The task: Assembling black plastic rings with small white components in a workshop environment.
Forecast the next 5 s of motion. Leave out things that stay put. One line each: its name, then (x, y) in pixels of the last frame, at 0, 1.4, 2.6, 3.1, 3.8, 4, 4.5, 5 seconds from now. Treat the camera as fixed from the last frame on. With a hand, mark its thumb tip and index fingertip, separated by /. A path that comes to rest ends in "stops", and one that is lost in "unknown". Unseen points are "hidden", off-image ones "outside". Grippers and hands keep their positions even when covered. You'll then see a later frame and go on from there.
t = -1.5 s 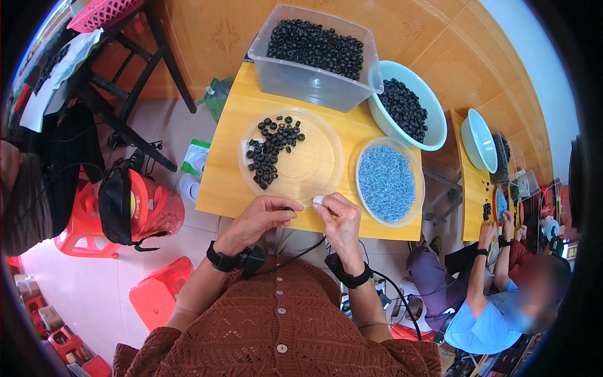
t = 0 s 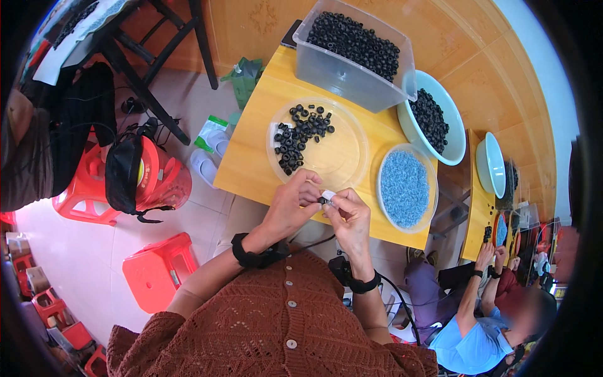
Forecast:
black plastic ring cap: (322, 200) (305, 198) (297, 185) (301, 189) (302, 191) stops
small black plastic insert: hidden hidden (317, 179) (311, 190) (310, 193) (310, 193) (308, 196) (306, 197)
left hand: (319, 205)/(318, 184) (302, 203)/(304, 192) (293, 191)/(295, 178) (297, 195)/(299, 182) (298, 197)/(301, 186) stops
right hand: (325, 207)/(325, 200) (321, 210)/(319, 201) (323, 181)/(317, 171) (314, 190)/(311, 182) (314, 193)/(311, 186) (314, 193)/(311, 187) (314, 197)/(310, 192) (311, 197)/(311, 197)

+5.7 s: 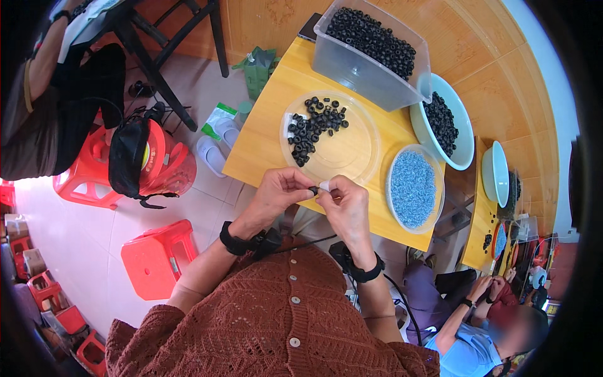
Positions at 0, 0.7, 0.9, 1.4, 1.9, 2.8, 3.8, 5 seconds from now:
black plastic ring cap: (313, 189) (317, 190) (319, 189) (322, 186) (319, 186) (323, 184) (326, 199) (328, 205)
left hand: (312, 195)/(313, 186) (316, 194)/(317, 188) (317, 192)/(319, 186) (316, 189)/(316, 185) (318, 187)/(317, 185) (322, 189)/(325, 188) (324, 194)/(328, 202) (325, 203)/(328, 212)
right hand: (323, 190)/(324, 190) (326, 192)/(327, 192) (329, 192)/(329, 191) (318, 194)/(324, 181) (320, 192)/(322, 177) (322, 197)/(330, 182) (323, 203)/(330, 198) (326, 208)/(331, 204)

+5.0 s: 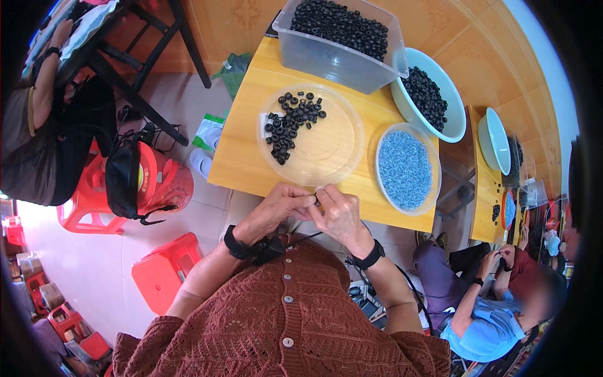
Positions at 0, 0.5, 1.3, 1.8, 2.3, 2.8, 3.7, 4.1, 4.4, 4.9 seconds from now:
black plastic ring cap: (316, 199) (318, 199) (406, 119) hidden hidden hidden hidden hidden hidden hidden
black plastic ring cap: hidden hidden hidden hidden hidden (289, 153) (310, 174) (314, 170) (302, 165) (297, 173)
left hand: (312, 197)/(317, 205) (314, 197)/(318, 207) (285, 174)/(295, 179) (279, 175)/(289, 177) (276, 174)/(286, 177) (274, 172)/(284, 173) (308, 181)/(317, 168) (313, 176)/(314, 163) (302, 170)/(300, 161) (296, 177)/(296, 170)
right hand: (314, 202)/(318, 197) (318, 201)/(323, 197) (401, 128)/(405, 124) (335, 145)/(334, 138) (316, 152)/(311, 144) (293, 154)/(290, 146) (318, 171)/(309, 177) (322, 168)/(309, 182) (384, 167)/(386, 169) (404, 175)/(406, 172)

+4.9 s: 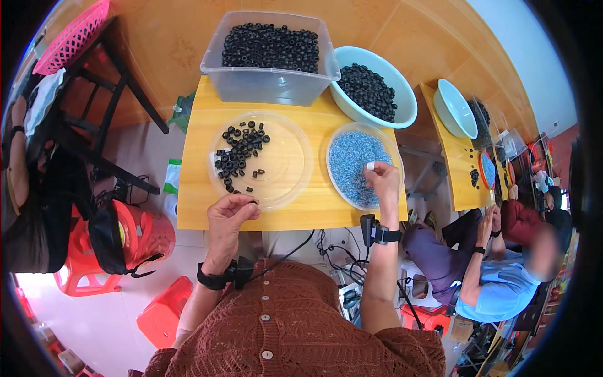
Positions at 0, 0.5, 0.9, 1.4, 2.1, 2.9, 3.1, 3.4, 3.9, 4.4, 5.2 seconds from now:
black plastic ring cap: (253, 203) (277, 206) (286, 211) (298, 195) (286, 196) (283, 210) (280, 206) (280, 212) (276, 213) (262, 214) (266, 213)
tiny bluish-white component with wire leads: hidden (366, 171) (302, 198) (307, 194) (298, 188) (289, 196) (287, 197) (288, 200) (289, 204) (293, 201) (287, 203)
left hand: (253, 206)/(252, 199) (273, 202)/(275, 201) (288, 200)/(292, 201) (302, 186)/(307, 182) (287, 186)/(296, 187) (284, 199)/(291, 200) (281, 196)/(288, 197) (281, 201)/(287, 203) (278, 204)/(285, 205) (260, 205)/(269, 205) (261, 214)/(268, 205)
right hand: (366, 173)/(366, 170) (367, 169)/(368, 161) (309, 196)/(309, 180) (313, 203)/(310, 188) (346, 179)/(346, 169) (293, 199)/(292, 192) (291, 203)/(290, 192) (290, 212)/(289, 198) (293, 208)/(293, 198) (298, 202)/(298, 196) (294, 205)/(295, 194)

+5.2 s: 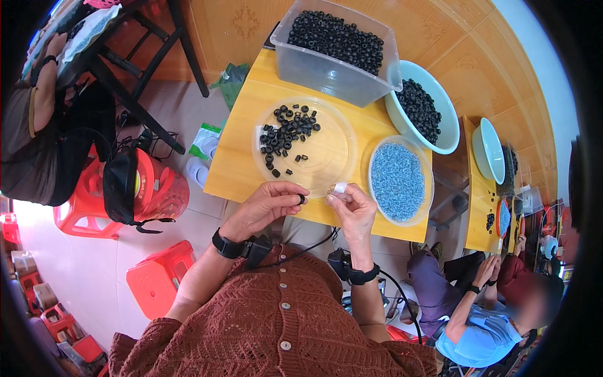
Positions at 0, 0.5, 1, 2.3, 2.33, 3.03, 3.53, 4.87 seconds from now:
black plastic ring cap: (301, 199) (304, 198) (302, 197) (295, 193) (293, 192) (288, 190) (292, 192) (298, 198)
small black plastic insert: (304, 157) (304, 157) (304, 157) (304, 157) (304, 157) (313, 168) (310, 192) hidden
left hand: (296, 198)/(305, 191) (301, 201)/(308, 191) (300, 200)/(306, 190) (292, 200)/(292, 188) (290, 199)/(290, 188) (285, 197)/(285, 186) (289, 198)/(289, 187) (299, 203)/(299, 196)
right hand: (329, 197)/(333, 187) (323, 197)/(323, 187) (321, 198)/(322, 191) (328, 176)/(328, 171) (327, 174)/(327, 169) (316, 170)/(313, 164) (318, 194)/(313, 183) (309, 200)/(306, 195)

